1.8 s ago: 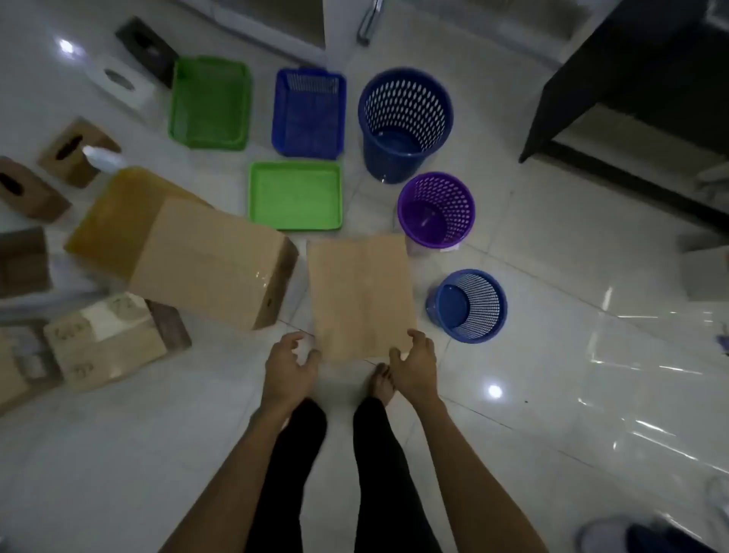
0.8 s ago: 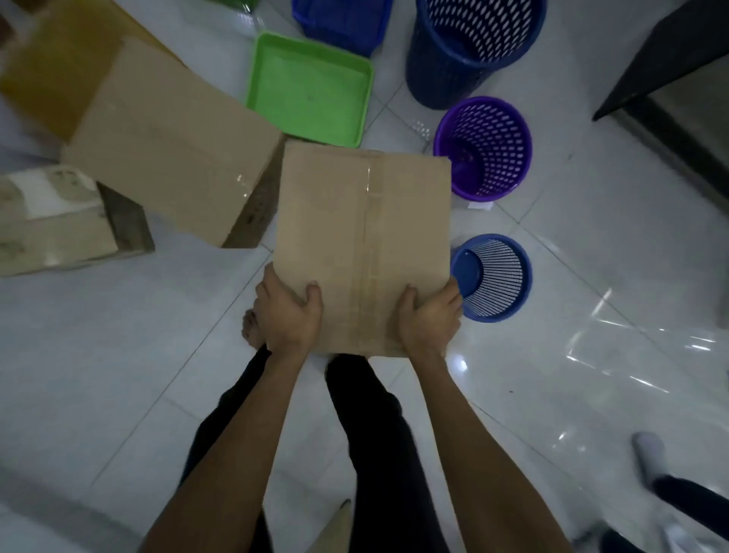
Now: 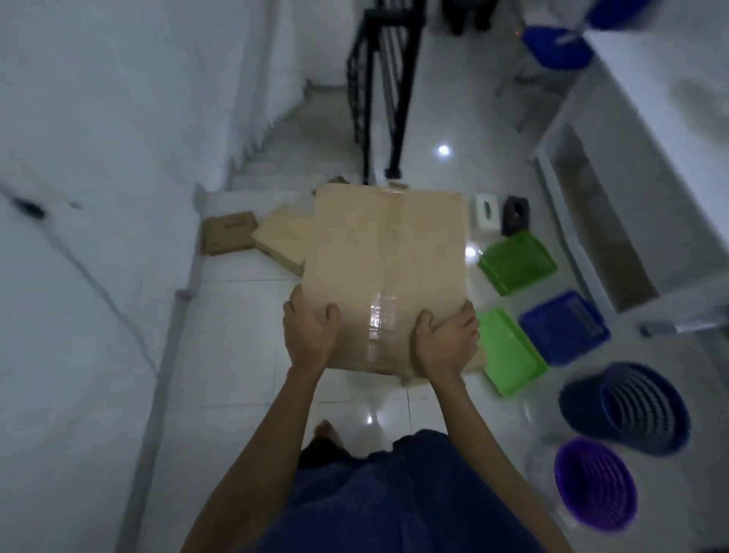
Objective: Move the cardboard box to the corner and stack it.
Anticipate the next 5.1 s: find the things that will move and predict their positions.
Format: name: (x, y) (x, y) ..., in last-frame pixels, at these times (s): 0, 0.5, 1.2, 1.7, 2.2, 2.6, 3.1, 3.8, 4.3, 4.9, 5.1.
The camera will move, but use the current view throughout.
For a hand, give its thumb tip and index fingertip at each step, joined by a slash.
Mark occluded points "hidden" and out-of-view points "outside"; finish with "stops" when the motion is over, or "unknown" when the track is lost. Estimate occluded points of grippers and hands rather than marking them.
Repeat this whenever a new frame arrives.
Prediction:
large brown taped cardboard box: (386, 279) (134, 292) (104, 452) (181, 497) (197, 493) (177, 524) outside outside outside stops
left hand: (332, 304)/(299, 287) (125, 351)/(87, 378) (147, 481)/(155, 527) (214, 499)/(227, 524) (220, 493)/(220, 529) (197, 515)/(194, 548) (163, 550)/outside outside (158, 479)/(149, 501) (92, 333)/(78, 343) (115, 307)/(104, 310)
right hand: (429, 314)/(468, 306) (207, 281)/(229, 250) (141, 398)/(124, 374) (178, 464)/(157, 455) (201, 480)/(166, 483) (195, 504)/(162, 516) (147, 552)/outside outside (139, 416)/(110, 420) (166, 240)/(155, 225) (214, 237)/(212, 220)

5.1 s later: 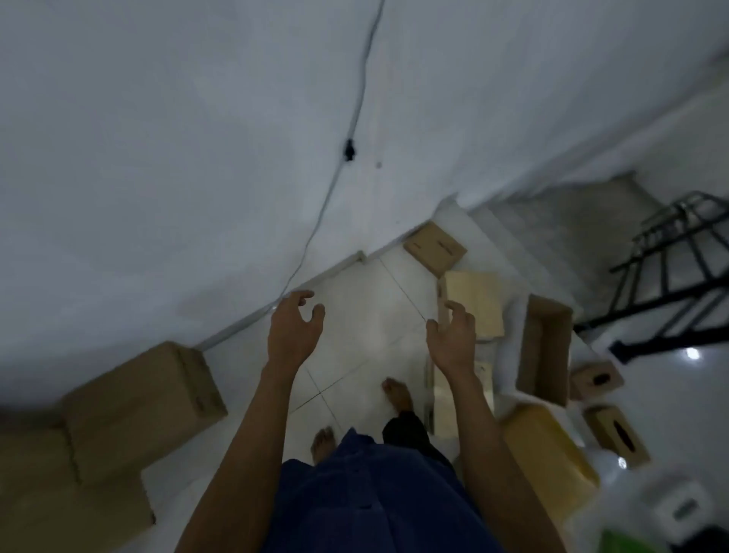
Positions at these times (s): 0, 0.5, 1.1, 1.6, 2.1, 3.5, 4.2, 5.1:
large brown cardboard box with clear tape: hidden (488, 536) (488, 536) (492, 539) (519, 523) (268, 356) (273, 363) (241, 359)
left hand: (321, 306)/(314, 295) (476, 428)/(477, 411) outside/(466, 518) (467, 552)/(456, 511) (467, 539)/(445, 490) (276, 375)/(256, 396) (267, 365)/(249, 359) (238, 364)/(216, 362)
right hand: (432, 323)/(445, 304) (533, 549)/(556, 549) outside outside outside (294, 336)/(300, 326) (280, 375)/(275, 352) (264, 374)/(255, 350)

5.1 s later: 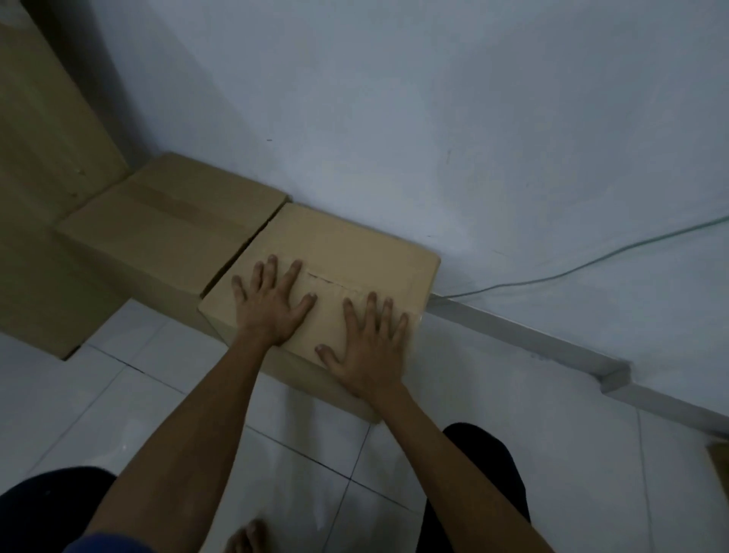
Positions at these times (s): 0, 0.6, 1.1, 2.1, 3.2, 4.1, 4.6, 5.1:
large brown cardboard box with clear tape: (322, 296) (339, 261) stops
small cardboard box with handwriting: outside outside outside outside hidden (200, 209) (190, 221) (197, 209)
left hand: (312, 293)/(295, 259) (328, 305)/(317, 276) unknown
right hand: (321, 345)/(351, 302) (395, 338)/(455, 289) unknown

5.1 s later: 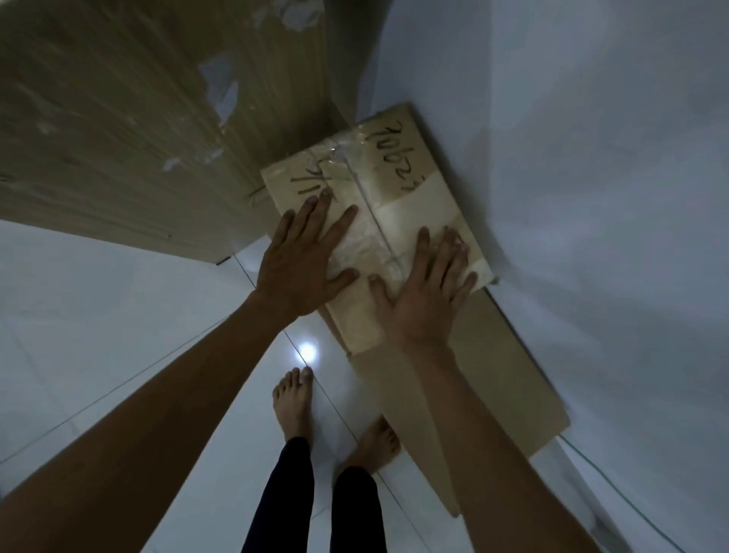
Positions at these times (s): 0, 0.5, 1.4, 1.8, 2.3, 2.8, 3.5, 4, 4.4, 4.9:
small cardboard box with handwriting: (376, 226) (377, 187) (354, 133) stops
left hand: (359, 268)/(349, 204) (360, 239)/(347, 165) unknown
right hand: (373, 275)/(428, 234) (368, 281)/(411, 232) unknown

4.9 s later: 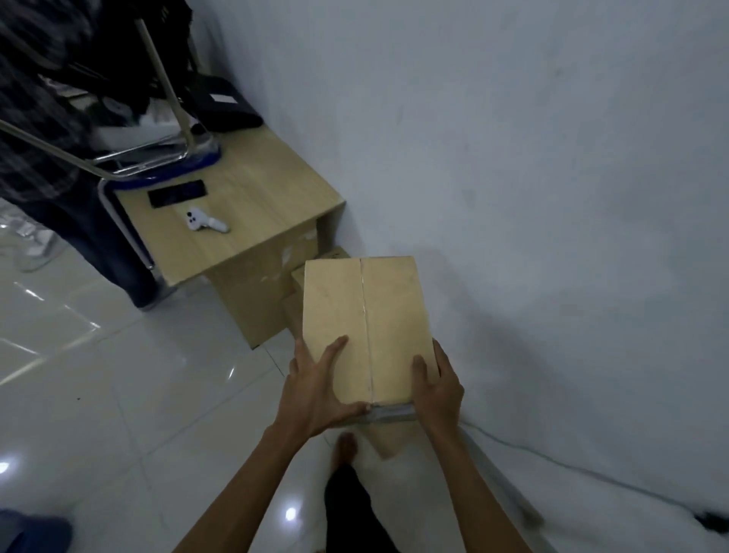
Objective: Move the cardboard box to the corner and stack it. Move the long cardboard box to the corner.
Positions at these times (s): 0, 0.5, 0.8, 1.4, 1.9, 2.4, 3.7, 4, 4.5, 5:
small light tan cardboard box: (367, 333) (340, 313) (340, 317) (344, 302) (338, 289) (348, 284) stops
left hand: (375, 409)/(343, 335) (341, 321)/(320, 290) (337, 309)/(324, 288) (330, 281)/(322, 259) (332, 279)/(324, 254) (339, 274)/(341, 262) outside outside outside outside
right hand: (419, 356)/(431, 340) (366, 293)/(375, 285) (364, 295)/(378, 282) (334, 296)/(353, 271) (341, 286)/(357, 259) (384, 320)/(412, 319) outside outside outside outside

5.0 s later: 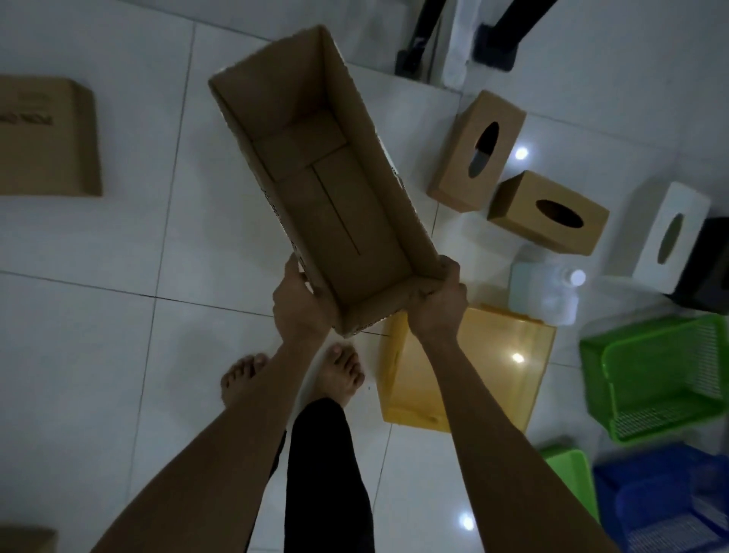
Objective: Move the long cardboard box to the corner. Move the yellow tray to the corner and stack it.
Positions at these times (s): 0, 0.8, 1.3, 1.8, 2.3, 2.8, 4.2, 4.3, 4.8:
long open cardboard box: (325, 182) outside outside outside outside outside outside stops
left hand: (320, 271)/(299, 253) outside outside outside outside outside unknown
right hand: (421, 291)/(436, 261) outside outside outside outside outside unknown

